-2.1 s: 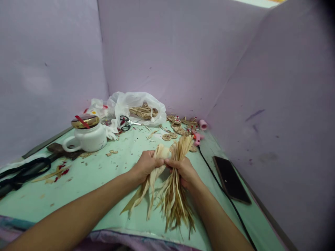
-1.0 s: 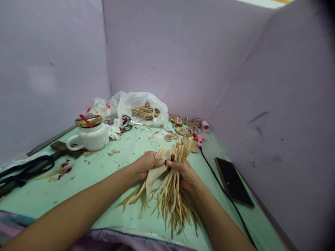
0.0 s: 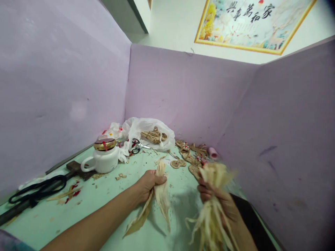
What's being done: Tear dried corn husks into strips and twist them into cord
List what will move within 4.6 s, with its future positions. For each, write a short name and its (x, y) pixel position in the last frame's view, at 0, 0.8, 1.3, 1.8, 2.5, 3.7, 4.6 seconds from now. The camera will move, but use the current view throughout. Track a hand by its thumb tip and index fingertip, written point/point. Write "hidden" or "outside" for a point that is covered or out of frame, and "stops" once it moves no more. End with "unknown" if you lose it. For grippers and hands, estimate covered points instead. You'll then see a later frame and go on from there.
bundle of torn corn husk strips: (213, 207) (185, 217) (191, 211) (238, 221) (186, 220) (198, 217) (184, 220)
dried corn husk leaves: (158, 193) (165, 200) (160, 189) (155, 189) (163, 205) (154, 200) (158, 205)
left hand: (169, 180)/(167, 178) (177, 190)/(175, 188) (169, 180)/(165, 180) (164, 177)/(160, 175) (177, 195)/(175, 193) (168, 182)/(164, 182) (175, 198)/(172, 193)
right hand: (207, 184)/(206, 175) (179, 188)/(174, 184) (193, 181)/(193, 182) (240, 186)/(231, 177) (176, 192)/(178, 189) (195, 187)/(196, 183) (177, 192)/(175, 185)

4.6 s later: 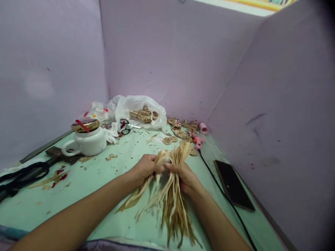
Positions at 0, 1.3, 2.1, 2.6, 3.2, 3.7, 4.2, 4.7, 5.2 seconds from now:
bundle of torn corn husk strips: (174, 187) (173, 186) (174, 188) (177, 186) (216, 183) (171, 189) (177, 181) (175, 188) (175, 187)
dried corn husk leaves: (150, 178) (150, 180) (150, 179) (146, 176) (129, 156) (149, 182) (151, 182) (154, 191) (151, 186)
left hand: (166, 170)/(163, 167) (168, 167)/(162, 167) (167, 169)/(165, 170) (159, 157)/(157, 156) (141, 138)/(138, 139) (169, 168)/(162, 166) (167, 165)/(164, 162) (171, 176)/(171, 165) (167, 168)/(165, 165)
right hand: (167, 165)/(166, 159) (166, 168)/(163, 160) (167, 170)/(163, 164) (173, 164)/(172, 160) (207, 158)/(205, 151) (167, 166)/(162, 163) (175, 157)/(174, 160) (166, 164)/(171, 166) (166, 164)/(169, 166)

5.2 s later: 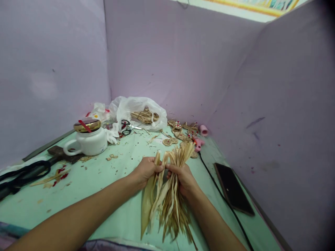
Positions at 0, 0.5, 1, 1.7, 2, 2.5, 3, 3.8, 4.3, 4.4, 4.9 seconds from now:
bundle of torn corn husk strips: (174, 188) (175, 188) (175, 187) (175, 189) (174, 189) (173, 190) (177, 189) (185, 188) (173, 189) stops
dried corn husk leaves: (151, 187) (150, 184) (149, 183) (148, 184) (147, 186) (146, 187) (145, 180) (140, 176) (141, 187) (142, 186) (143, 188)
left hand: (167, 169)/(165, 166) (161, 164)/(159, 162) (163, 166)/(161, 166) (164, 167)/(163, 167) (164, 171)/(162, 170) (167, 170)/(166, 171) (159, 161)/(158, 160) (158, 159)/(153, 158) (162, 172)/(160, 170) (161, 171)/(158, 171) (164, 170)/(163, 171)

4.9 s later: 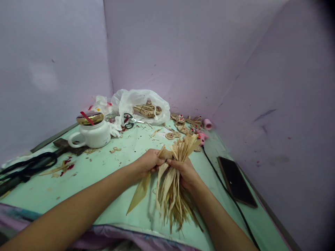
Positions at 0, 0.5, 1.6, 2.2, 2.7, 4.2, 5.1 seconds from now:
bundle of torn corn husk strips: (175, 181) (183, 177) (176, 181) (177, 180) (198, 171) hidden (178, 178)
dried corn husk leaves: (146, 180) (144, 172) (144, 182) (147, 180) (143, 165) (148, 177) (159, 173)
left hand: (166, 163)/(165, 163) (161, 152)/(157, 150) (167, 163)/(168, 160) (170, 159)/(165, 159) (153, 141)/(150, 141) (167, 155)/(165, 151) (167, 157)/(163, 158)
right hand: (168, 162)/(166, 157) (182, 154)/(184, 150) (168, 160)/(168, 157) (171, 159)/(169, 157) (203, 145)/(203, 145) unknown

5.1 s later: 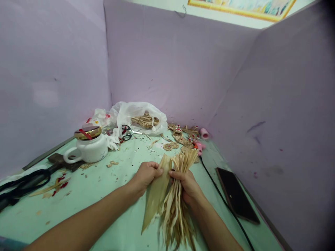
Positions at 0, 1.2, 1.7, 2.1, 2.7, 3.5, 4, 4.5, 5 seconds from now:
bundle of torn corn husk strips: (177, 194) (174, 196) (173, 197) (174, 196) (174, 197) (173, 197) (175, 195) (193, 189) (182, 192)
dried corn husk leaves: (157, 189) (155, 190) (154, 190) (155, 189) (155, 192) (154, 192) (155, 186) (150, 163) (151, 182)
left hand: (165, 171)/(161, 173) (168, 173)/(164, 172) (167, 172)/(163, 172) (165, 171)/(162, 170) (168, 177)/(164, 178) (166, 179)/(165, 179) (166, 172)/(160, 172) (155, 159)/(150, 160) (164, 166)/(158, 167)
right hand: (169, 173)/(170, 168) (167, 175)/(166, 167) (167, 179)/(165, 168) (167, 177)/(166, 169) (165, 177)/(164, 165) (166, 178)/(165, 169) (169, 176)/(167, 168) (189, 167)/(189, 161) (175, 172)/(172, 162)

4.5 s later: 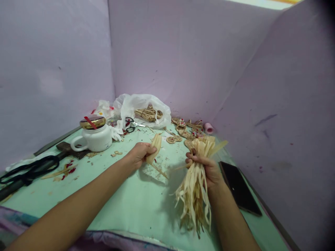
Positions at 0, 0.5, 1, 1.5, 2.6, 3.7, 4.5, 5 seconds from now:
bundle of torn corn husk strips: (196, 178) (185, 182) (177, 186) stops
dried corn husk leaves: (153, 153) (154, 171) (160, 182) (160, 183) (160, 176) (153, 164) (164, 184) (166, 179)
left hand: (159, 150)/(153, 150) (168, 156)/(162, 157) (170, 168)/(166, 168) (167, 168)/(165, 168) (166, 159)/(162, 159) (164, 155)/(164, 154) (165, 168)/(165, 170) (169, 165)/(166, 167)
right hand: (192, 158)/(193, 152) (178, 162)/(175, 153) (169, 164)/(168, 156) (168, 165)/(168, 158) (175, 163)/(176, 159) (172, 164)/(175, 163) (167, 167)/(168, 160) (171, 167)/(170, 162)

